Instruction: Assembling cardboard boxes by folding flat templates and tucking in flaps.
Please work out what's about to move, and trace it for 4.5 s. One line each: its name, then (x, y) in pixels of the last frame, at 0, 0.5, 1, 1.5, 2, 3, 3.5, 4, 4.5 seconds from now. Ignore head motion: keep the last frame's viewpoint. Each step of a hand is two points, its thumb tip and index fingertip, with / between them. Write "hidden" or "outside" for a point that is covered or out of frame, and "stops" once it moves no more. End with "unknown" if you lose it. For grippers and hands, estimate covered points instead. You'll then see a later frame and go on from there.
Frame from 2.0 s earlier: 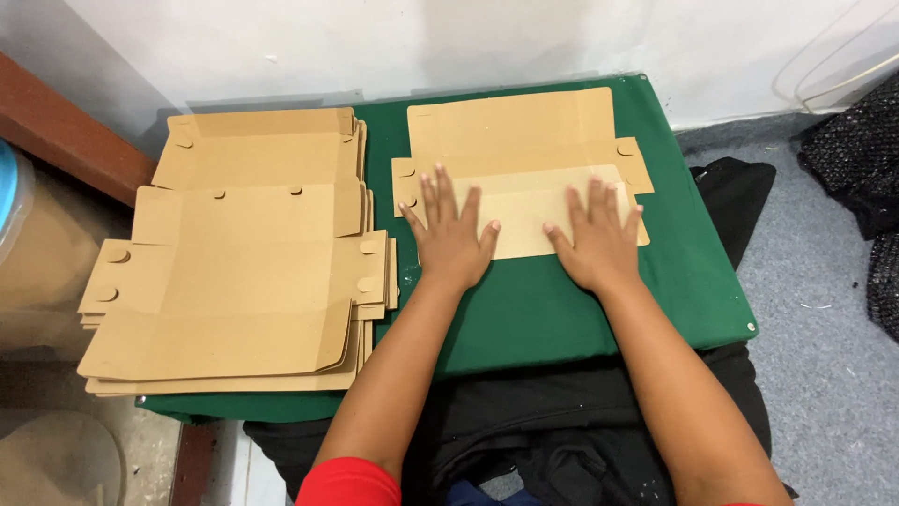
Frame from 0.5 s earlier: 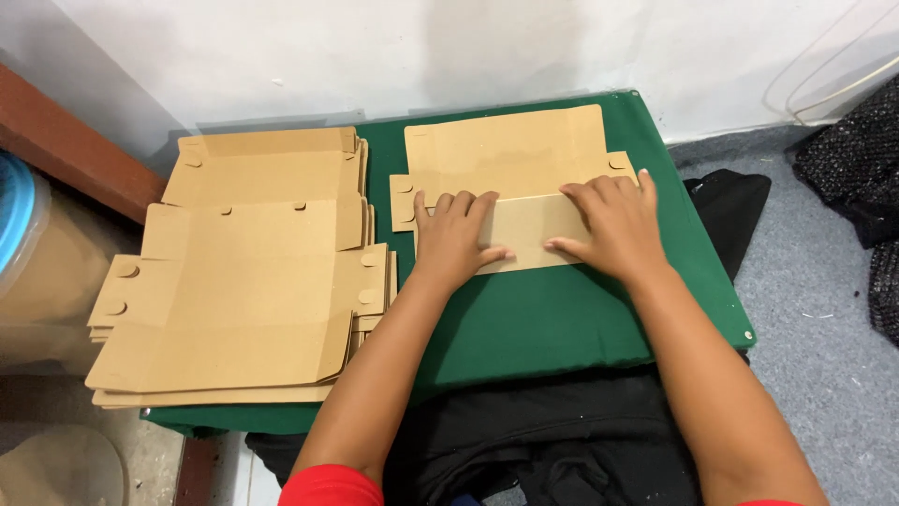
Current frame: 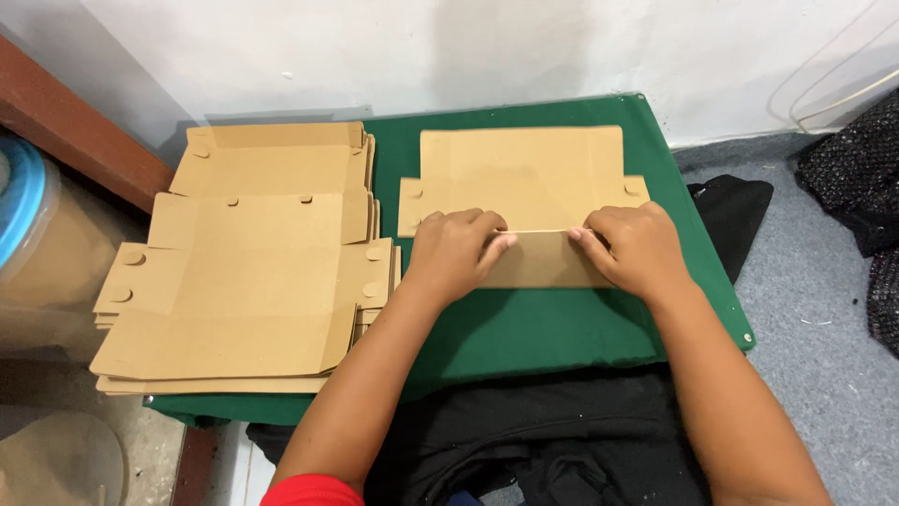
brown cardboard box template: (524, 208) (529, 219) (526, 220) (535, 221) (533, 227) (530, 214) stops
left hand: (510, 237)/(499, 231) (488, 232)/(471, 212) (502, 225)/(484, 201) (535, 245)/(523, 213) (554, 227)/(525, 186) (502, 213)/(476, 175) (488, 210)/(464, 175) (520, 269)/(502, 224) (517, 261)/(489, 224)
right hand: (575, 231)/(595, 240) (555, 236)/(570, 217) (550, 226)/(566, 196) (560, 203)/(570, 169) (597, 207)/(571, 174) (645, 207)/(622, 173) (648, 207)/(629, 176) (537, 269)/(548, 222) (549, 255)/(562, 212)

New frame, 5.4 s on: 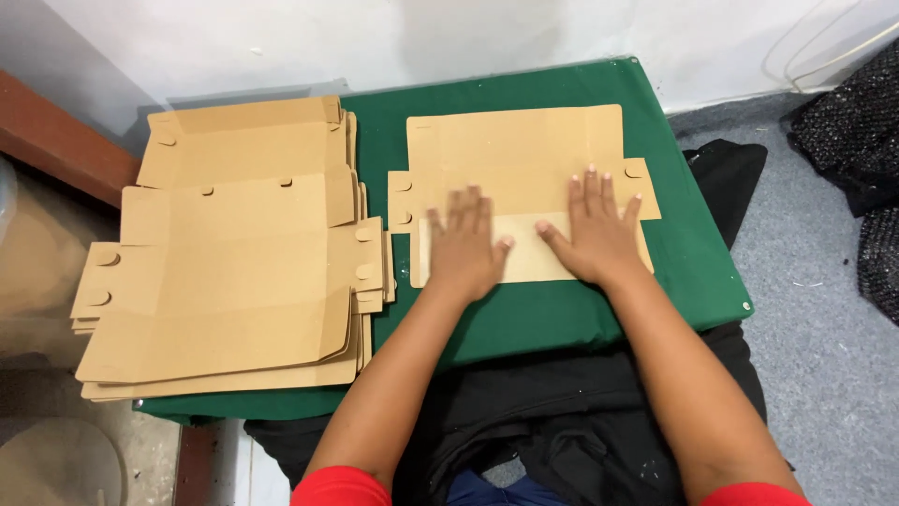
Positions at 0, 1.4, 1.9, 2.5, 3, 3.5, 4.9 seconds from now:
brown cardboard box template: (523, 195) (517, 195) (520, 191) (514, 196) (509, 199) (503, 193) (500, 194)
left hand: (507, 238)/(484, 201) (520, 259)/(511, 221) (473, 174)/(471, 171) (469, 174)/(474, 160) (462, 179)/(471, 161) (465, 190)/(475, 171) (444, 230)/(442, 201)
right hand: (539, 226)/(576, 184) (547, 160)/(548, 120) (542, 159)/(537, 121) (537, 167)/(528, 127) (502, 177)/(490, 156) (550, 145)/(550, 142) (466, 186)/(468, 180)

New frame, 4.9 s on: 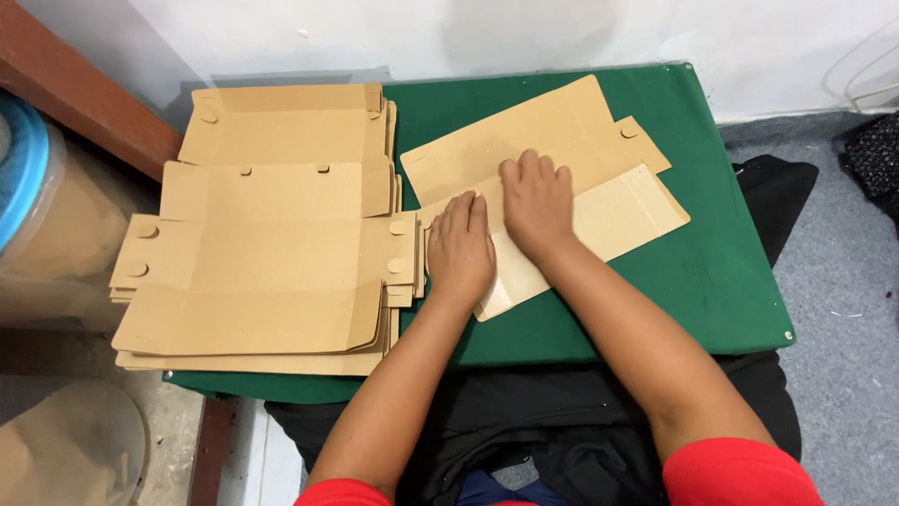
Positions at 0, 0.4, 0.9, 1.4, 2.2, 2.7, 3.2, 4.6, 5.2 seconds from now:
brown cardboard box template: (541, 194) (543, 193) (546, 197) (546, 199) (574, 130) (563, 170) (565, 180) (578, 177) (542, 172)
left hand: (480, 227)/(480, 197) (482, 229)/(482, 200) (485, 231)/(487, 202) (491, 217)/(482, 183) (428, 131)/(430, 123) (455, 100)/(417, 47) (497, 269)/(493, 247) (457, 185)/(467, 168) (454, 195)/(426, 165)
right hand: (506, 183)/(508, 178) (595, 144)/(604, 145) (603, 163)/(615, 145) (560, 258)/(561, 213) (685, 204)/(692, 185) (613, 286)/(613, 270) (551, 294)/(556, 242) (572, 297)/(580, 289) (607, 234)/(615, 218)

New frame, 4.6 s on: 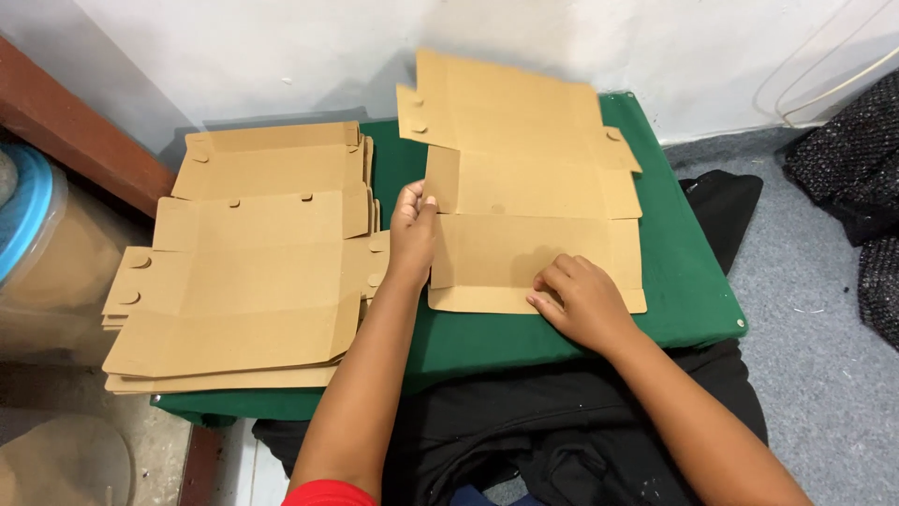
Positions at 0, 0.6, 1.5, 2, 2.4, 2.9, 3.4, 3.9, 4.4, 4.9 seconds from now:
brown cardboard box template: (531, 190) (500, 187) (489, 182) (491, 177) (493, 174) (486, 171) (487, 170) (483, 167) (489, 173) (490, 174)
left hand: (425, 203)/(434, 188) (423, 211)/(397, 187) (418, 199)/(421, 176) (492, 214)/(476, 195) (409, 180)/(429, 169) (497, 197)/(476, 182) (483, 206)/(458, 185) (494, 208)/(464, 186) (477, 211)/(450, 187) (479, 211)/(454, 187)
right hand: (534, 297)/(541, 290) (561, 240)/(567, 225) (613, 169)/(591, 155) (580, 172)/(566, 156) (620, 160)/(581, 151) (504, 232)/(510, 194) (524, 203)/(526, 181) (502, 208)/(515, 174) (525, 206)/(530, 180) (580, 219)/(591, 226)

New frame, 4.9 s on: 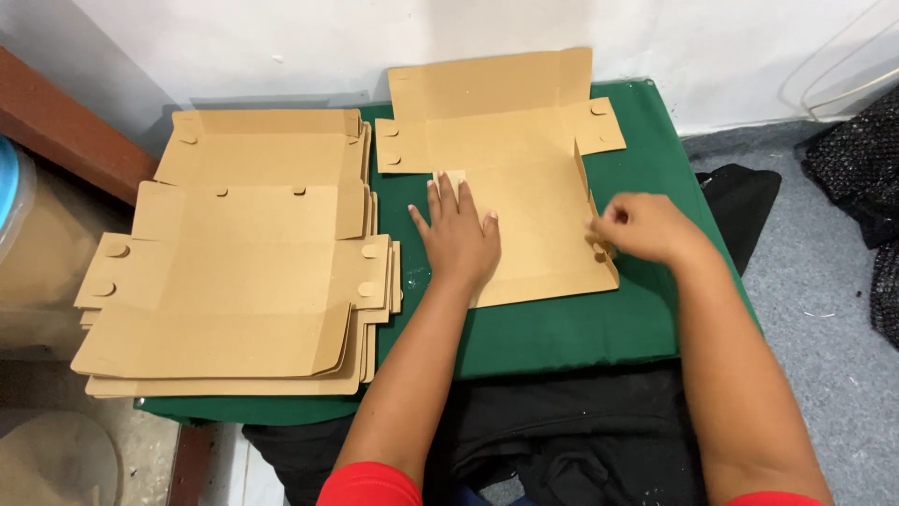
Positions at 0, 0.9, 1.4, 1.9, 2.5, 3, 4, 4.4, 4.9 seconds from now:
brown cardboard box template: (503, 174) (503, 175) (503, 176) (503, 169) (507, 177) (498, 179) (522, 148) (551, 148) (600, 112)
left hand: (489, 216)/(462, 187) (490, 218)/(462, 187) (490, 218)/(462, 187) (494, 215)/(463, 186) (515, 217)/(482, 188) (447, 190)/(437, 172) (446, 173)/(452, 162) (450, 169)/(461, 169) (494, 230)/(479, 209)
right hand: (599, 227)/(610, 235) (609, 248)/(621, 235) (593, 181)/(590, 161) (520, 220)/(537, 177) (520, 222)/(542, 179) (552, 195)/(550, 177) (610, 176)/(619, 159) (611, 169)/(621, 170) (621, 165)/(640, 163)

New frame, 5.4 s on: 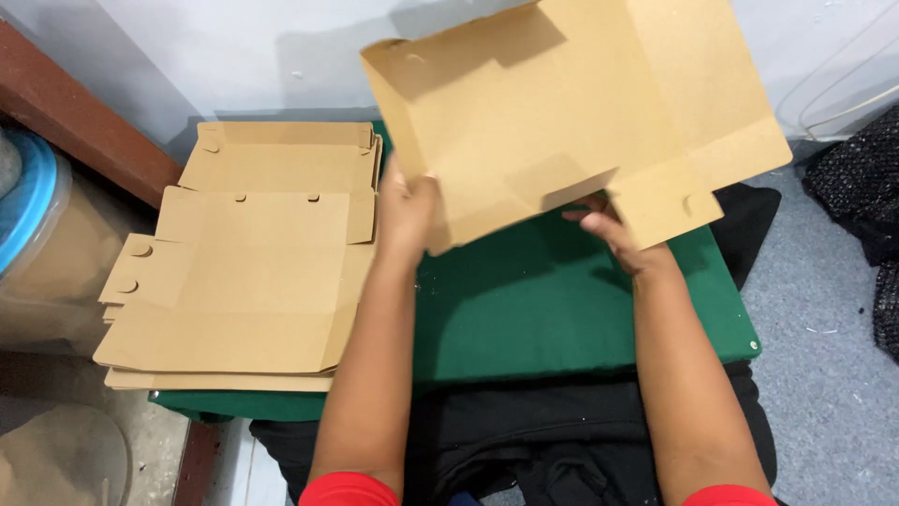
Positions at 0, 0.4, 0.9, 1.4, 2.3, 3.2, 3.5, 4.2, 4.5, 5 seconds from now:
brown cardboard box template: (583, 112) (504, 181) (540, 140) (523, 156) (511, 168) (507, 164) (509, 158) (511, 160) (514, 163) (538, 153)
left hand: (430, 180)/(414, 143) (354, 158)/(349, 134) (331, 133)/(349, 133) (441, 229)/(411, 197) (481, 198)/(465, 175) (493, 214)/(469, 187) (495, 207)/(468, 181) (462, 198)/(447, 176) (463, 203)/(437, 189) (469, 180)/(470, 179)
right hand: (585, 226)/(599, 165) (688, 169)/(617, 167) (627, 199)/(634, 185) (558, 225)/(574, 207) (575, 196)/(567, 174) (526, 219)/(531, 196) (552, 193)/(568, 151) (571, 190)/(567, 180) (579, 202)/(587, 200) (590, 189)/(597, 190)

